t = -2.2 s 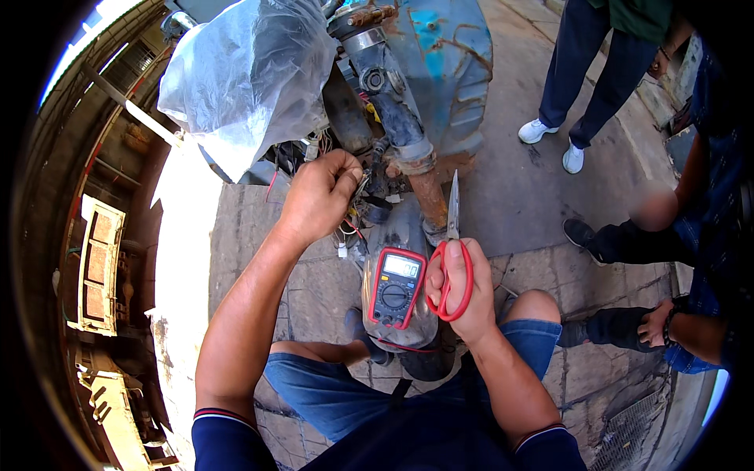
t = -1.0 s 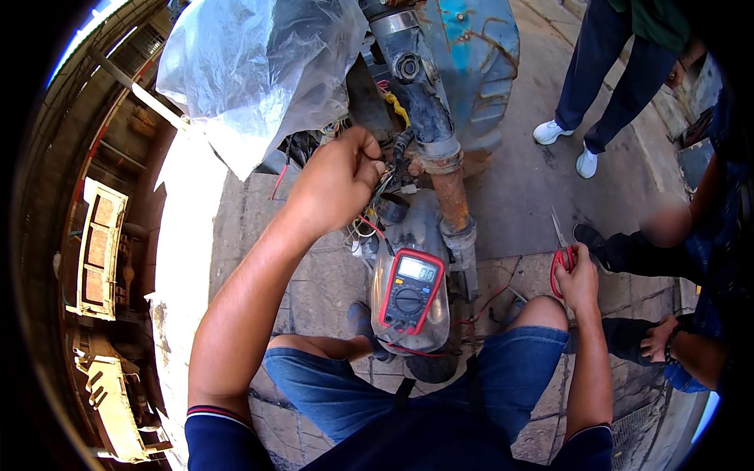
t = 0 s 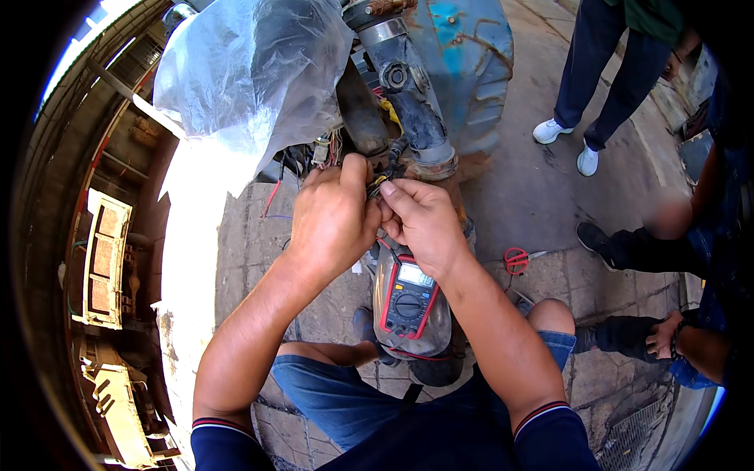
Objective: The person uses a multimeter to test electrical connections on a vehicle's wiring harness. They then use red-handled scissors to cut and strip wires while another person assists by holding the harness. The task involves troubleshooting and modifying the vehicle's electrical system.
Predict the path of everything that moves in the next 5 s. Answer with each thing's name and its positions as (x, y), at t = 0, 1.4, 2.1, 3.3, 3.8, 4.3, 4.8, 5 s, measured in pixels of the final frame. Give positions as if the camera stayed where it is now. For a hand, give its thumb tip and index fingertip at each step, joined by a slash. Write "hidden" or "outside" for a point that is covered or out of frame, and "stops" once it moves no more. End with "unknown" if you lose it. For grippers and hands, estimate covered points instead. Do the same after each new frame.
red digital multimeter: (409, 297) (409, 297) (421, 319) (405, 294) stops
multicolored wiring harness: (372, 188) (356, 185) (342, 205) (340, 164) (338, 189) stops
left hand: (366, 201)/(359, 176) (349, 186)/(353, 159) (419, 351)/(405, 306) (378, 187)/(371, 174) (352, 163)/(350, 164) (350, 173)/(352, 167) stops
right hand: (384, 187)/(378, 207) (429, 205)/(422, 201) (514, 318)/(504, 316) (492, 290)/(490, 284) (389, 196)/(376, 187) (364, 171)/(354, 178) (403, 201)/(391, 200) (372, 186)/(364, 184)

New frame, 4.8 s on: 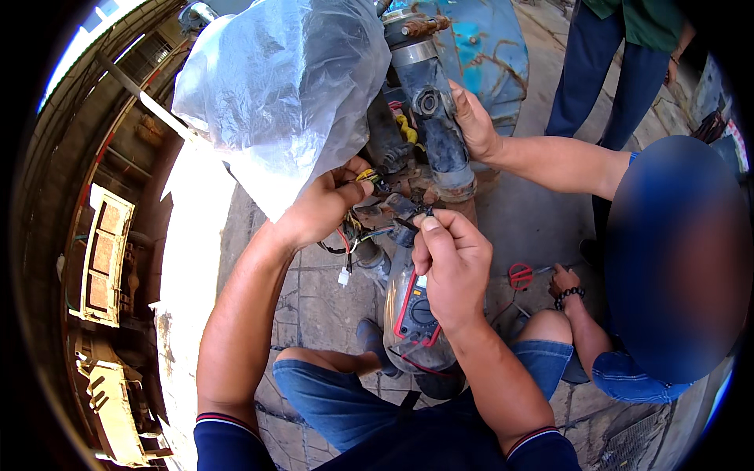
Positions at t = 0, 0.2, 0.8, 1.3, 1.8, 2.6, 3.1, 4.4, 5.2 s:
red-handled scissors: (524, 276) (524, 276) (524, 276) (524, 276) (524, 276) (524, 276) (524, 276) (524, 276) (552, 271)
multicolored wiring harness: (357, 206) (357, 208) (354, 208) (371, 200) (372, 199) (359, 202) (352, 207) (362, 204) (374, 209)
left hand: (368, 187)/(371, 176) (370, 191)/(374, 181) (365, 184)/(373, 172) (371, 177)/(373, 174) (379, 181)/(379, 178) (384, 184)/(379, 181) (376, 183)/(375, 185) (380, 187)/(378, 182) (387, 202)/(390, 193)
right hand: (423, 221)/(411, 219) (392, 204)/(384, 201) (369, 187)/(362, 195) (394, 210)/(393, 221) (413, 224)/(408, 235) (399, 194)/(400, 197) (500, 317)/(496, 320) (532, 288)/(535, 277) (561, 261)/(561, 265)

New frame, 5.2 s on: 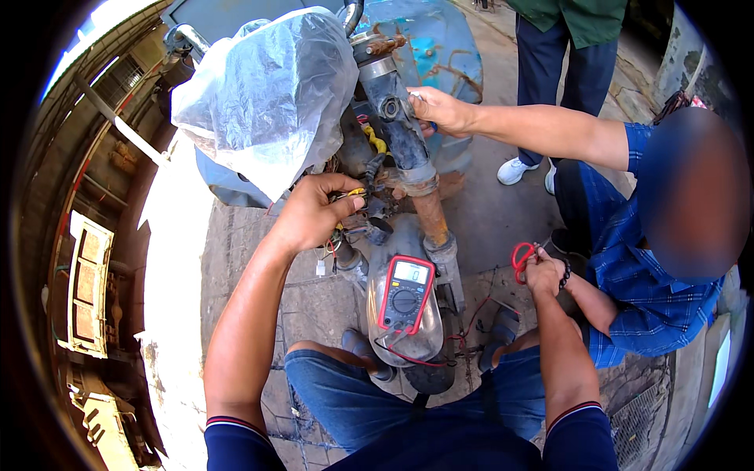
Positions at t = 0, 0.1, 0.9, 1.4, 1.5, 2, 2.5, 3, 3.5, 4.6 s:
red-handled scissors: (525, 259) (521, 255) (509, 264) (382, 273) (374, 269) (366, 261) (380, 243) (385, 247) (394, 242) (415, 249)
left hand: (359, 203)/(361, 196) (351, 206)/(351, 196) (348, 200)/(348, 196) (350, 188)/(353, 202) (350, 188)/(355, 202) (352, 191)/(358, 203) (353, 199)/(358, 198) (350, 202)/(353, 200) (361, 198)/(364, 192) (362, 190)/(365, 186)
right hand: (534, 249)/(534, 253) (528, 246)/(532, 250) (482, 310)/(476, 261) (371, 266)/(347, 277) (361, 265)/(340, 272) (350, 263)/(335, 265) (378, 234)/(343, 246) (369, 242)/(350, 260) (380, 243)/(357, 253) (401, 258)/(373, 262)

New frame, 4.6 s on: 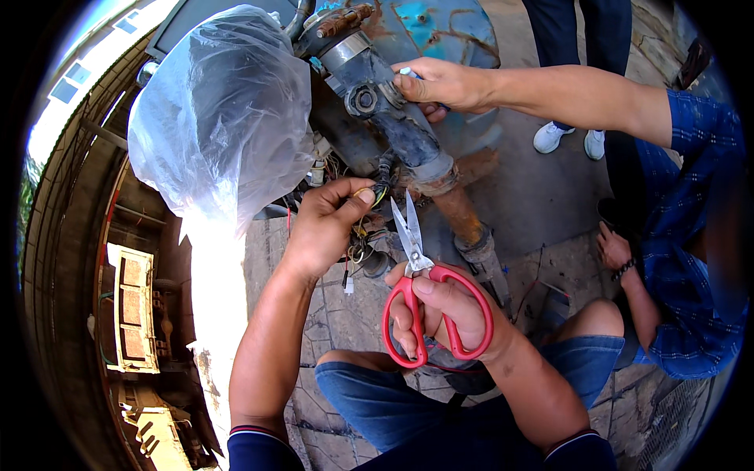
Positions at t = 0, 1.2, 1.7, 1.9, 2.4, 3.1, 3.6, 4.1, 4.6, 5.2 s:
red-handled scissors: (423, 283) (405, 269) (406, 255) (401, 256) (415, 265) (503, 280) (544, 278) (405, 214) (409, 199) (443, 209)
multicolored wiring harness: (366, 215) (370, 208) (371, 211) (368, 213) (371, 203) (367, 211) (365, 207) (352, 224) (350, 218) (356, 212)
left hand: (374, 194)/(379, 187) (366, 192)/(368, 193) (373, 201)/(372, 200) (359, 200)/(359, 197) (357, 187)/(359, 190) (373, 202)/(363, 190) (350, 216)/(351, 197) (359, 217)/(369, 206) (359, 204)/(363, 187) (351, 173)/(345, 165)
right hand: (419, 278)/(389, 282) (392, 269)/(386, 287) (395, 247)/(386, 268) (382, 261)/(386, 277) (401, 262)/(395, 284) (473, 289)/(510, 269) (525, 285)/(540, 267) (376, 226)/(406, 182) (386, 209)/(404, 176) (417, 220)/(435, 185)

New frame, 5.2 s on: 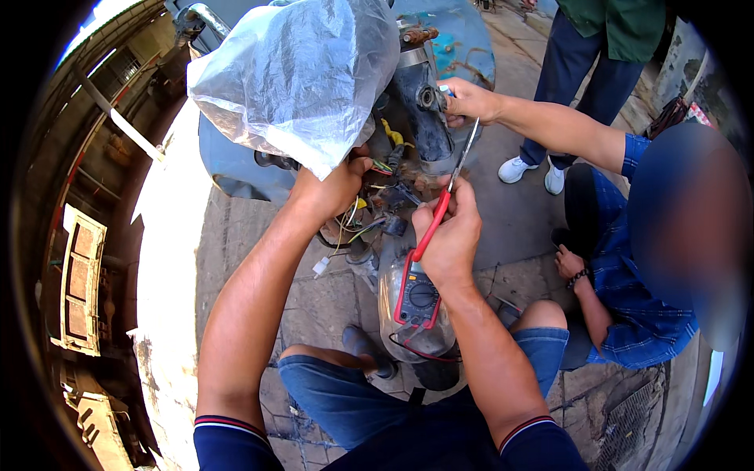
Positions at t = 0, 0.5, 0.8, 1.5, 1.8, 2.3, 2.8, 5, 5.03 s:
red-handled scissors: (443, 203) (449, 226) (510, 255) (541, 267) (542, 269) (532, 276) (517, 284) (512, 269) (512, 267)
multicolored wiring harness: (359, 197) (360, 199) (357, 200) (346, 207) (349, 207) (365, 204) (361, 197) (367, 207) (368, 209)
left hand: (363, 161)/(357, 153) (361, 161)/(356, 156) (364, 173)/(364, 163) (360, 180)/(364, 159) (365, 182)/(364, 162) (367, 189)/(373, 162) (381, 178)/(383, 162) (371, 197)/(394, 170) (370, 198)/(393, 171)
right hand: (420, 208)/(439, 182) (428, 238)/(443, 208) (484, 257)/(501, 239) (521, 273)/(535, 247) (520, 273)/(534, 252) (516, 286)/(527, 256) (499, 287)/(511, 269) (513, 268)/(521, 262) (510, 270)/(518, 261)

